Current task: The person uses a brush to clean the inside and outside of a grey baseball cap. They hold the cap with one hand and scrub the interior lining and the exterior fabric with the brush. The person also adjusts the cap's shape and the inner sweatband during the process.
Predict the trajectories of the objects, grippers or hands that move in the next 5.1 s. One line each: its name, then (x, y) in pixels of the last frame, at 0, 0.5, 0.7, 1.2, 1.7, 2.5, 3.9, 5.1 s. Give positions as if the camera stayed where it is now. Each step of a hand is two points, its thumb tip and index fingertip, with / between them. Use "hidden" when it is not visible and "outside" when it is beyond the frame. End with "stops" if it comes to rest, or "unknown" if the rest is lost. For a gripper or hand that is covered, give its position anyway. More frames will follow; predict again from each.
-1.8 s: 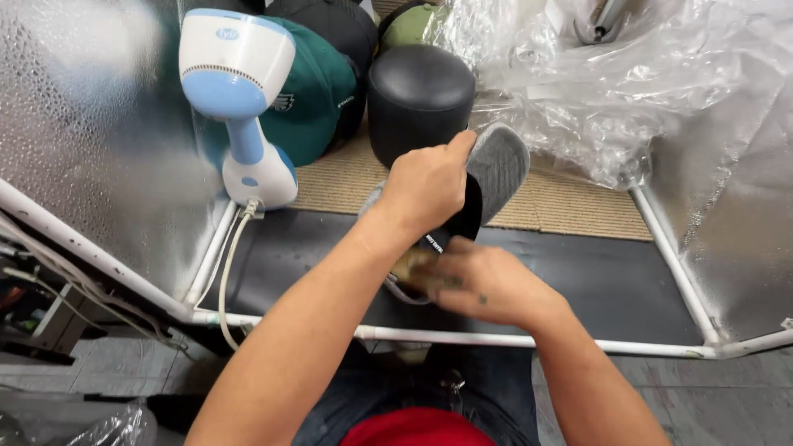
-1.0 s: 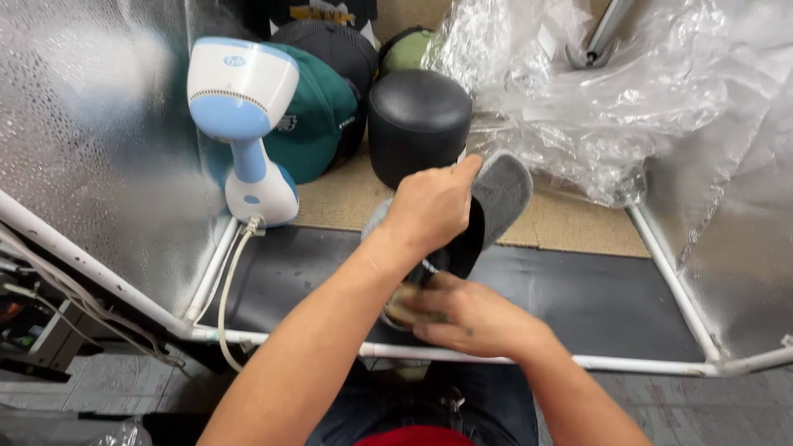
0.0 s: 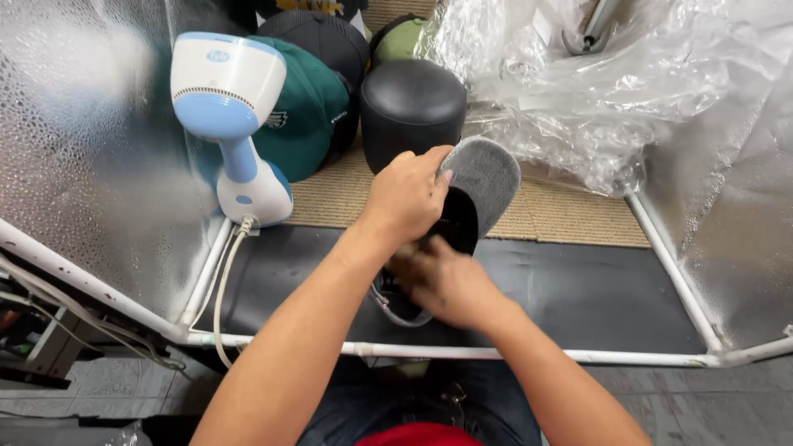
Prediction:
grey baseball cap: (449, 225) (444, 224) (447, 217) (442, 216) (439, 213) (437, 211) (454, 224) (421, 253)
wooden bristle brush: (409, 266) (423, 307) (431, 244) (407, 294) (438, 227) (418, 241) (405, 214) (448, 214)
left hand: (448, 175)/(451, 152) (443, 169)/(449, 145) (443, 169)/(447, 146) (437, 165)/(441, 141) (431, 167)/(437, 147) (421, 164)/(424, 143) (397, 271)/(393, 247) (366, 274)/(370, 245)
right hand: (412, 295)/(409, 271) (439, 330)/(428, 305) (417, 270)/(414, 236) (412, 315)/(405, 298) (437, 254)/(440, 224) (422, 271)/(428, 248) (422, 209)/(420, 195) (458, 234)/(458, 236)

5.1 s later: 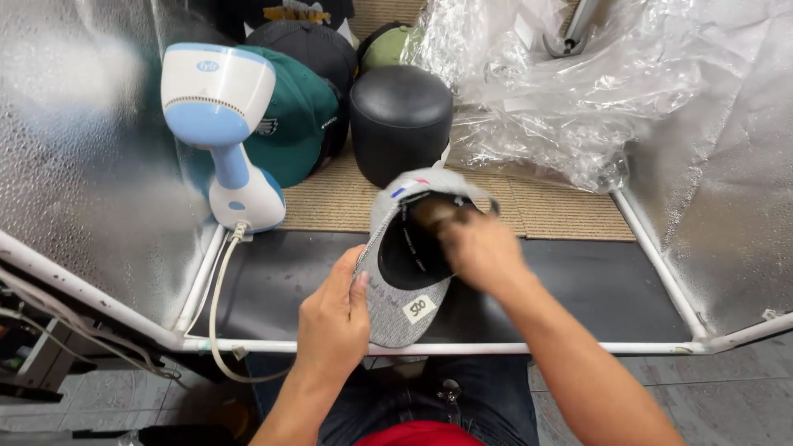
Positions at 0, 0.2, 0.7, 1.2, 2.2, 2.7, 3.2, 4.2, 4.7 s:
grey baseball cap: (414, 255) (407, 256) (396, 230) (411, 237) (414, 258) (385, 249) (400, 233) (404, 213) (422, 215)
wooden bristle brush: (440, 218) (428, 217) (411, 262) (452, 251) (332, 235) (413, 198) (446, 217) (452, 235) (407, 225)
left hand: (361, 278)/(364, 249) (364, 275)/(368, 246) (345, 278)/(340, 255) (350, 273)/(351, 250) (363, 308)/(356, 265) (323, 272)/(316, 241) (348, 221)/(364, 189) (350, 238)/(341, 234) (371, 185)/(360, 175)
right hand: (449, 237)/(450, 239) (433, 245)/(433, 227) (424, 305)/(433, 272) (466, 284)/(459, 262) (378, 260)/(362, 224) (428, 220)/(438, 194) (462, 251)/(464, 244) (452, 254)/(461, 238) (425, 250)/(428, 240)

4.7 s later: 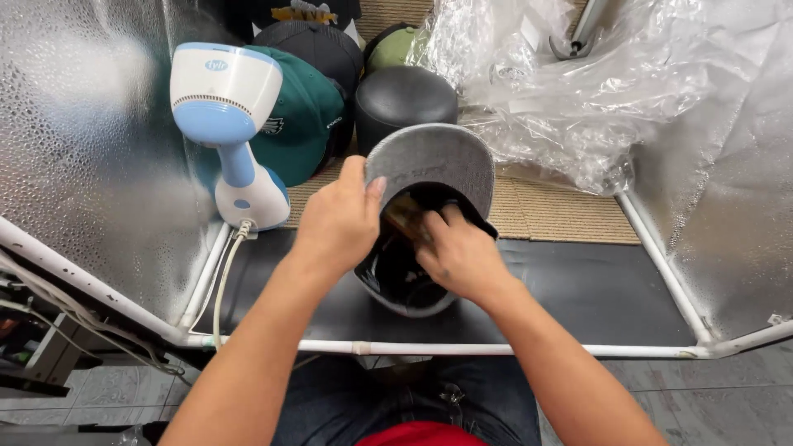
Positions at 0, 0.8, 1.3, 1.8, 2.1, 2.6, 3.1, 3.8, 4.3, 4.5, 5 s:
grey baseball cap: (425, 213) (447, 212) (433, 202) (426, 221) (407, 227) (401, 214) (427, 240) (411, 124) (412, 123) (412, 119) (424, 128)
wooden bristle brush: (410, 222) (431, 239) (421, 272) (454, 126) (465, 144) (525, 230) (515, 200) stops
left hand: (375, 183)/(364, 173) (426, 185)/(428, 175) (399, 164)/(395, 151) (388, 232)/(365, 205) (363, 248)/(344, 222) (357, 255)/(339, 242) (351, 296)/(364, 254) (376, 60)/(376, 49) (382, 55)/(381, 45) (373, 48)/(372, 38) (407, 109)/(410, 78)
right hand: (428, 248)/(431, 238) (436, 256)/(441, 240) (438, 304)/(440, 280) (449, 164)/(468, 140) (461, 184)/(473, 159) (545, 208)/(555, 212) (488, 179)/(486, 156) (444, 56)/(444, 43) (437, 59)/(438, 53) (446, 57)/(439, 55) (446, 141)/(464, 132)

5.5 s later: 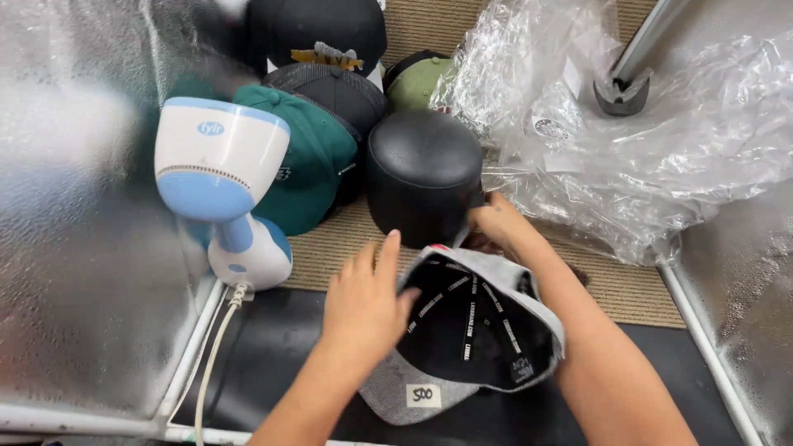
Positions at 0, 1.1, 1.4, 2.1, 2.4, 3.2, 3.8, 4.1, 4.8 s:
grey baseball cap: (461, 332) (456, 320) (448, 330) (443, 311) (442, 316) (440, 315) (438, 320) stops
white curved cap insert: (463, 232) (433, 313) (441, 315) (451, 296) (452, 298) (455, 296) (459, 306) (458, 310) (463, 311)
left hand: (410, 297)/(391, 234) (418, 371)/(399, 327) (404, 307)/(398, 305) (390, 281)/(393, 278) (383, 284)/(392, 263) (375, 282)/(388, 248) (384, 275)/(394, 253) (390, 270)/(401, 262) (392, 275)/(392, 278)
right hand: (462, 233)/(470, 207) (478, 293)/(477, 297) (460, 274)/(460, 276) (432, 381)/(433, 341) (413, 372)/(423, 338) (399, 358)/(406, 333) (395, 345)/(391, 334) (395, 343)/(383, 323) (395, 334)/(394, 329)

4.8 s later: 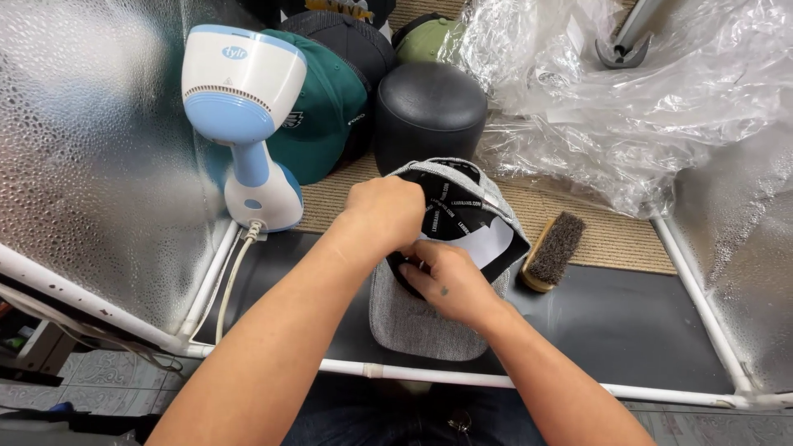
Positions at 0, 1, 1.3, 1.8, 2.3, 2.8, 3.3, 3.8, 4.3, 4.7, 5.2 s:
grey baseball cap: (444, 258) (446, 262) (448, 266) (447, 265) (448, 266) (439, 258) (443, 261) (442, 266) (441, 268) (458, 268) (486, 273)
white curved cap insert: (468, 247) (455, 260) (456, 263) (449, 269) (451, 269) (440, 266) (443, 268) (442, 270) (440, 269) (454, 271) hidden
left hand: (402, 214)/(401, 219) (425, 273)/(431, 268) (447, 285)/(434, 278) (436, 311)/(425, 275) (416, 282)/(420, 269) (411, 266)/(409, 255) (432, 320)/(412, 255) (430, 323)/(402, 265) (432, 324)/(397, 254) (435, 262)/(411, 218) (397, 255)/(391, 243)
right hand: (405, 266)/(403, 263) (481, 278)/(485, 277) (484, 267)/(484, 264) (477, 288)/(482, 282) (479, 284)/(478, 272) (455, 274)/(465, 253) (447, 307)/(467, 254) (451, 311)/(471, 259) (453, 310)/(469, 257) (438, 220)/(448, 192) (508, 260)/(475, 232)

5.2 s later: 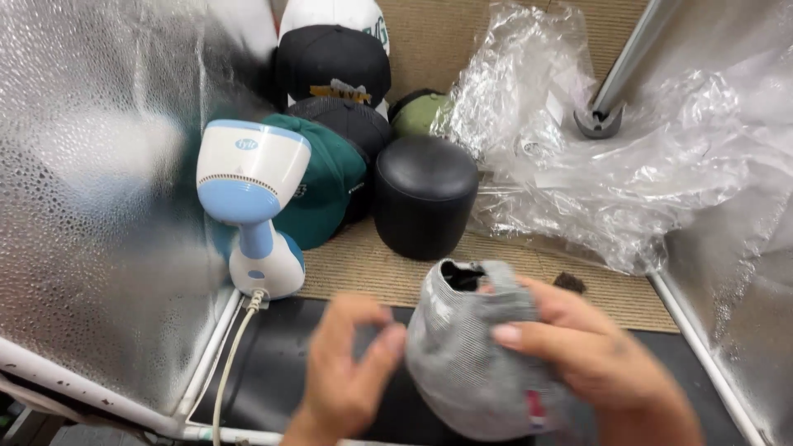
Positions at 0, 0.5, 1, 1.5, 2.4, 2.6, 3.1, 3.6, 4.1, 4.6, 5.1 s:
grey baseball cap: (481, 349) (445, 203) (431, 198) (447, 283) (445, 315) (444, 316) (444, 315) (444, 315) (441, 323) (440, 321) (447, 331)
wooden bristle brush: (569, 285) (569, 285) (569, 285) (569, 285) (569, 285) (569, 285) (569, 285) (569, 285) (569, 285) (569, 285) (541, 331)
left hand: (393, 335)/(387, 322) (404, 140)/(409, 125) (400, 134)/(397, 128) (412, 183)/(407, 178) (409, 217)/(412, 216) (404, 222)/(408, 221) (398, 230)/(404, 225) (477, 422)/(483, 398) (457, 423)/(473, 407) (452, 415)/(463, 389) (449, 415)/(472, 395)
right hand: (500, 337)/(467, 306) (483, 124)/(479, 131) (442, 128)/(451, 137) (472, 190)/(479, 201) (471, 212)/(463, 218) (467, 214)/(461, 220) (462, 216)/(459, 219) (462, 240)/(460, 243) (467, 245)/(466, 249) (460, 228)/(458, 233) (549, 322)/(522, 297)

